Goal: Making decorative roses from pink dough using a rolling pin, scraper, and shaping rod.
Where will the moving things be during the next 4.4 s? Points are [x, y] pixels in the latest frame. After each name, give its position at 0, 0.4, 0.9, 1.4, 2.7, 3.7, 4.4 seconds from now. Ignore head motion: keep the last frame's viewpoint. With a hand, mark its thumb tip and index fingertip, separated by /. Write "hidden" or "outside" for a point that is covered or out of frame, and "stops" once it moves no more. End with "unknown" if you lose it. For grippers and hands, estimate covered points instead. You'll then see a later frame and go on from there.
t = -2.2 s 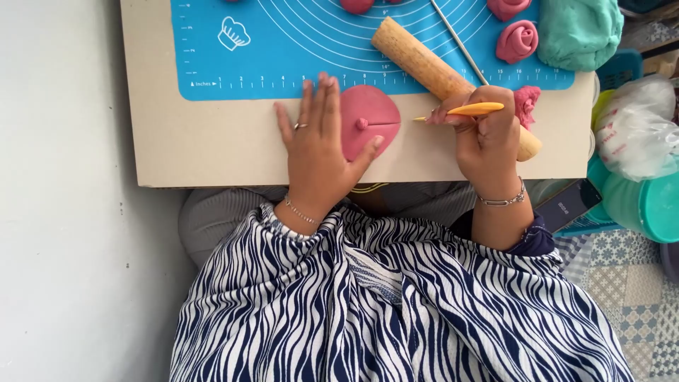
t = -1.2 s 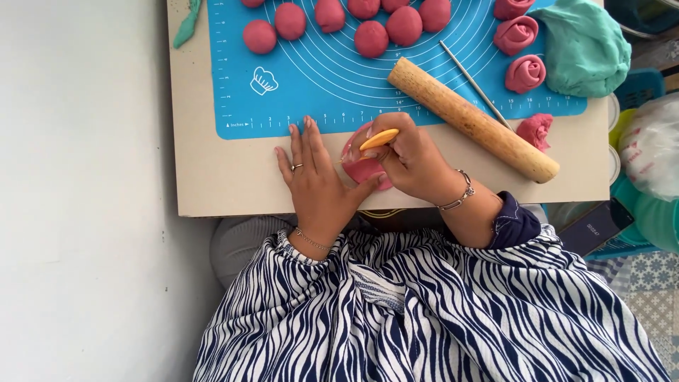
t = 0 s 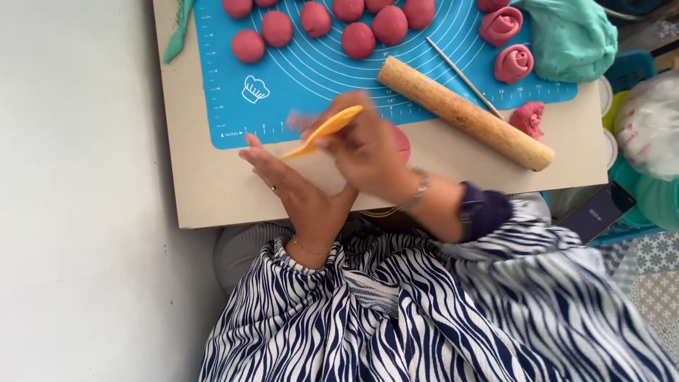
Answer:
yellow plastic scraper: [324, 131] [414, 82] [393, 109] [392, 113] [381, 104] [408, 79] [416, 170]
left hand: [347, 161]/[254, 149] [343, 158]/[297, 125] [344, 154]/[309, 123] [346, 154]/[320, 122] stops
right hand: [314, 138]/[323, 120] [421, 90]/[414, 70] [386, 119]/[386, 106] [381, 127]/[379, 113] [366, 115]/[373, 105] [399, 90]/[396, 73] [416, 164]/[413, 164]

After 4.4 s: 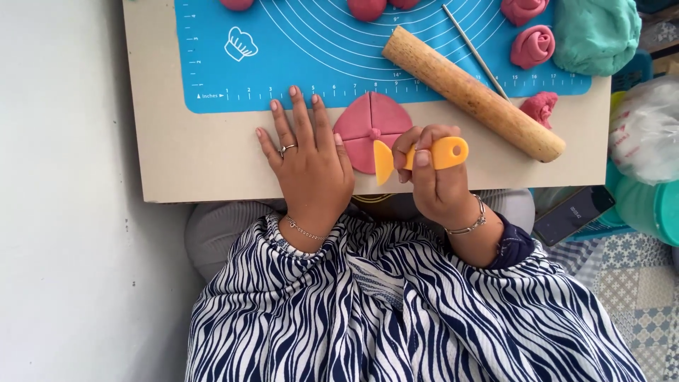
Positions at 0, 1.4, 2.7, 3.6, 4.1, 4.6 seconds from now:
yellow plastic scraper: [421, 157] [430, 175] [436, 135] [425, 133] [420, 136] [418, 139]
left hand: [333, 137]/[315, 95] [334, 137]/[315, 97] [344, 139]/[314, 99] [345, 298]/[394, 270] [382, 355]/[433, 352] [346, 244]/[366, 249]
right hand: [423, 150]/[419, 150] [429, 166]/[426, 168] [446, 126]/[427, 131] [431, 130]/[413, 127] [428, 134]/[408, 133] [428, 141]/[407, 135]

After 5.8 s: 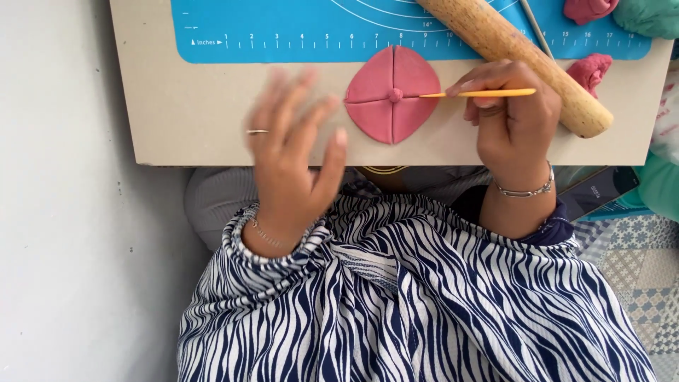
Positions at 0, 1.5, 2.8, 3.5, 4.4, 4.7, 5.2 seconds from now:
yellow plastic scraper: [477, 94] [369, 89] [452, 17] [329, 32] stops
flattened pink dough disc: [394, 95] [394, 95] [394, 95] [394, 95] [403, 91] [406, 91] [408, 88]
left hand: [341, 132]/[337, 102] [360, 111]/[300, 51] [352, 107]/[298, 52] [347, 106]/[327, 54] [424, 131]/[412, 122] [427, 124]/[419, 127] [427, 120]/[415, 113]
right hand: [490, 76]/[465, 88] [375, 84]/[357, 90] [463, 21]/outside [386, 29]/outside [466, 108]/[470, 92] [469, 108]/[472, 95] [473, 109]/[472, 96]

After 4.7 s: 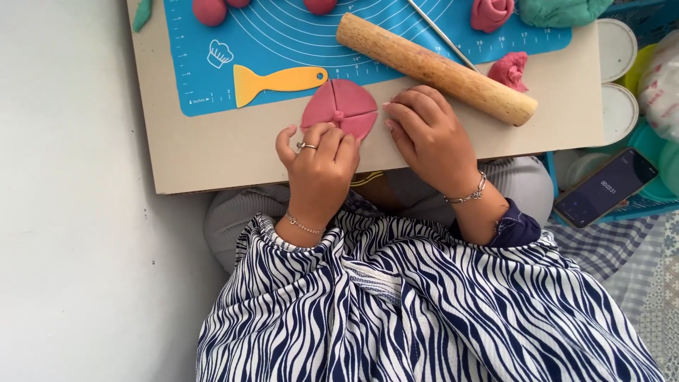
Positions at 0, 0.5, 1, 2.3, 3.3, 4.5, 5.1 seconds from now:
left hand: [356, 136]/[350, 139] [356, 133]/[347, 129] [367, 136]/[346, 116] [350, 119]/[351, 111] [331, 129]/[328, 103] [324, 131]/[329, 106] [318, 127]/[332, 102]
right hand: [386, 118]/[387, 108] [390, 118]/[388, 108] [392, 117]/[391, 107] [364, 127]/[371, 90] [344, 121]/[346, 109] [342, 105]/[339, 107] [351, 95]/[343, 100]

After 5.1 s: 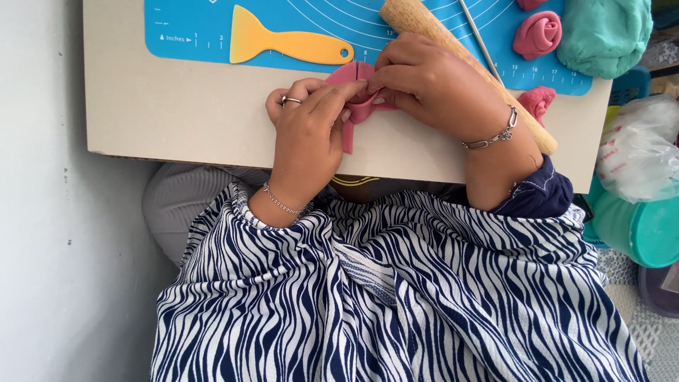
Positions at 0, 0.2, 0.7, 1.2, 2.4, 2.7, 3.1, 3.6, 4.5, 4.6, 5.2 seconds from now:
left hand: [335, 113]/[363, 89] [329, 119]/[363, 86] [339, 107]/[354, 73] [363, 115]/[366, 80] [362, 115]/[360, 81] [359, 114]/[357, 75] [359, 113]/[359, 72] [348, 119]/[365, 80] [358, 114]/[363, 79] [357, 116]/[363, 79] [350, 114]/[361, 82]
right hand: [381, 85]/[371, 89] [385, 82]/[376, 87] [373, 85]/[372, 88] [385, 78]/[379, 82] [382, 106]/[377, 101] [382, 109]/[375, 104] [372, 98]/[365, 90] [382, 71]/[378, 76] [375, 72]/[365, 71] [376, 72]/[367, 75] [360, 78]/[364, 77]

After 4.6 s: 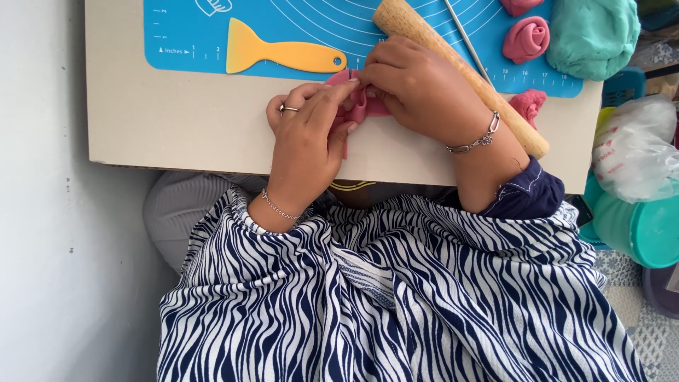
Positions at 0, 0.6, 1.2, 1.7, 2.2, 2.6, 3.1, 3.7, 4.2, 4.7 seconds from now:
flattened pink dough disc: [358, 103] [354, 107] [353, 107] [352, 106] [352, 106] [352, 106] [355, 103] [352, 113] stops
left hand: [351, 121]/[356, 86] [344, 120]/[354, 89] [352, 115]/[355, 97] [350, 115]/[350, 116] [347, 118]/[348, 103] [347, 117]/[350, 108] [356, 122]/[349, 112] [313, 93]/[324, 82] [376, 29]/[362, 30] [361, 92]/[359, 81]
right hand: [369, 79]/[360, 82] [353, 85]/[358, 84] [355, 88]/[376, 88] [352, 96]/[374, 90] [354, 124]/[349, 109] [352, 123]/[357, 113] [379, 97]/[377, 80] [364, 86]/[361, 64] [370, 81]/[370, 79] [380, 90]/[365, 80]

